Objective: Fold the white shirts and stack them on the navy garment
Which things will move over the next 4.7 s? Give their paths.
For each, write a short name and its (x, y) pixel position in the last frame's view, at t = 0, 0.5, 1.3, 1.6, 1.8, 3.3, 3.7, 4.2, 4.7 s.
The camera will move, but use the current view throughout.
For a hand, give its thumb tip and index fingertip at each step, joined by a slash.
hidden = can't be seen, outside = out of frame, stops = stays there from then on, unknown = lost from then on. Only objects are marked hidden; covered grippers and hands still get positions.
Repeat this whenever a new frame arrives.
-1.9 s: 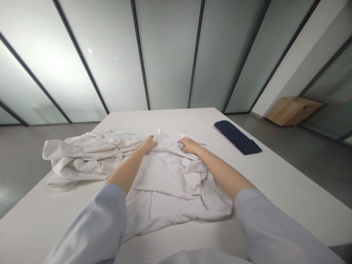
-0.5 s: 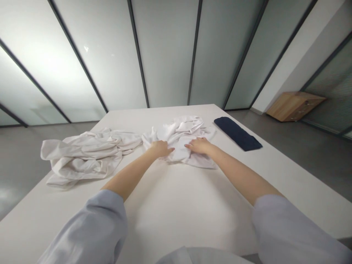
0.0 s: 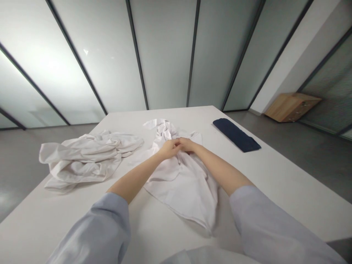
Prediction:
white button-up shirt: (177, 166) (177, 164) (182, 164) (182, 164) (182, 165) (182, 166) (180, 159) (174, 155) (179, 159)
left hand: (181, 147)/(183, 147) (167, 151)/(160, 147) (172, 147)/(165, 138) (163, 145)/(160, 143) (160, 144)/(156, 143) (168, 148)/(164, 143) (169, 148)/(164, 145) (166, 142)/(161, 139) (170, 154)/(165, 145)
right hand: (175, 148)/(175, 146) (188, 148)/(188, 143) (200, 120)/(198, 124) (212, 118)/(208, 120) (228, 126)/(231, 124) (186, 149)/(186, 143) (185, 145)/(186, 138) (185, 146)/(187, 141) (190, 147)/(191, 141)

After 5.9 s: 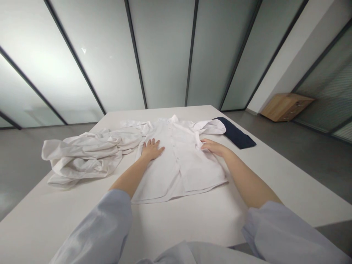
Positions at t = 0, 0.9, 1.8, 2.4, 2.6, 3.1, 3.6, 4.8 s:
white button-up shirt: (176, 155) (177, 156) (175, 151) (172, 142) (174, 142) (174, 144) stops
right hand: (201, 149)/(197, 145) (203, 141)/(201, 138) (187, 141)/(189, 141) (178, 147)/(179, 142) (181, 147)/(181, 142) (183, 153)/(182, 148) (184, 153)/(183, 148) (179, 158)/(181, 162)

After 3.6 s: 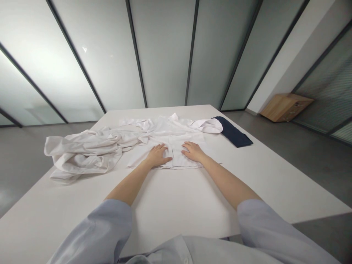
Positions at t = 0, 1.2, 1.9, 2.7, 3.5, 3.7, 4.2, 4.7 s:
white button-up shirt: (172, 142) (173, 144) (172, 149) (176, 155) (176, 158) stops
left hand: (171, 158)/(167, 149) (174, 166)/(173, 153) (170, 161)/(165, 153) (163, 151)/(159, 143) (166, 145)/(164, 140) (163, 140)/(163, 139) (160, 139)/(162, 140) (144, 145)/(152, 140)
right hand: (182, 151)/(181, 146) (177, 155)/(179, 159) (176, 157)/(176, 153) (185, 148)/(187, 141) unknown

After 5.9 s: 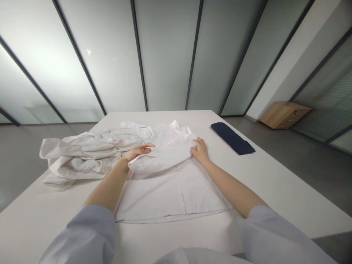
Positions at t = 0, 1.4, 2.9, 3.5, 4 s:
left hand: (149, 152)/(155, 148) (161, 159)/(159, 155) (158, 156)/(157, 148) (160, 159)/(159, 151) (160, 159)/(159, 152)
right hand: (193, 148)/(192, 141) (191, 150)/(194, 145) (191, 150)/(193, 145) (188, 153)/(188, 147) (188, 153)/(188, 148)

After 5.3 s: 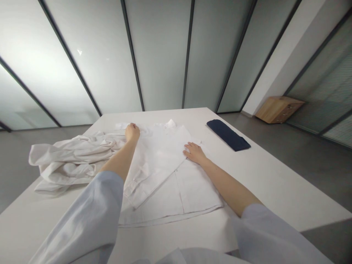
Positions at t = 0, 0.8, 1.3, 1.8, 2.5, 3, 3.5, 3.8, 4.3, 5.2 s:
white button-up shirt: (172, 166) (173, 167) (173, 167) (173, 167) (173, 168) (172, 168) (172, 169) (173, 169) (172, 169) (177, 186)
left hand: (136, 128)/(138, 127) (150, 138)/(151, 137) (170, 146)/(169, 146) (159, 145)/(159, 142) (139, 141)/(141, 139) (139, 147)/(139, 148) (144, 142)/(145, 141) (143, 141)/(145, 142) (147, 141)/(145, 140) (159, 142)/(159, 135)

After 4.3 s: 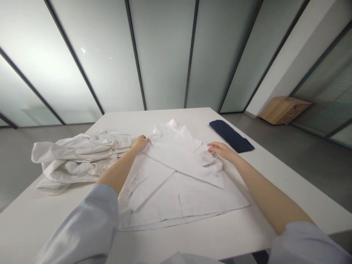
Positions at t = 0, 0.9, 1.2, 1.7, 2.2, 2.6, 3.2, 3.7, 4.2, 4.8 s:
white button-up shirt: (174, 169) (179, 186) (179, 186) (178, 186) (178, 185) (178, 181) (178, 180) stops
left hand: (149, 140)/(147, 139) (161, 142)/(162, 135) (164, 141)/(163, 140) (150, 135)/(148, 132) (144, 131)/(143, 132) (142, 143)/(143, 142) (143, 145)/(141, 146) (144, 147)/(140, 141) (147, 158)/(144, 150) (141, 160)/(144, 152)
right hand: (209, 149)/(206, 147) (192, 152)/(191, 148) (190, 152)/(190, 148) (191, 153)/(190, 149) (191, 153)/(190, 149) (191, 152)/(191, 145) (193, 151)/(193, 145) (199, 152)/(195, 148) (199, 162)/(197, 158) (197, 165)/(195, 157)

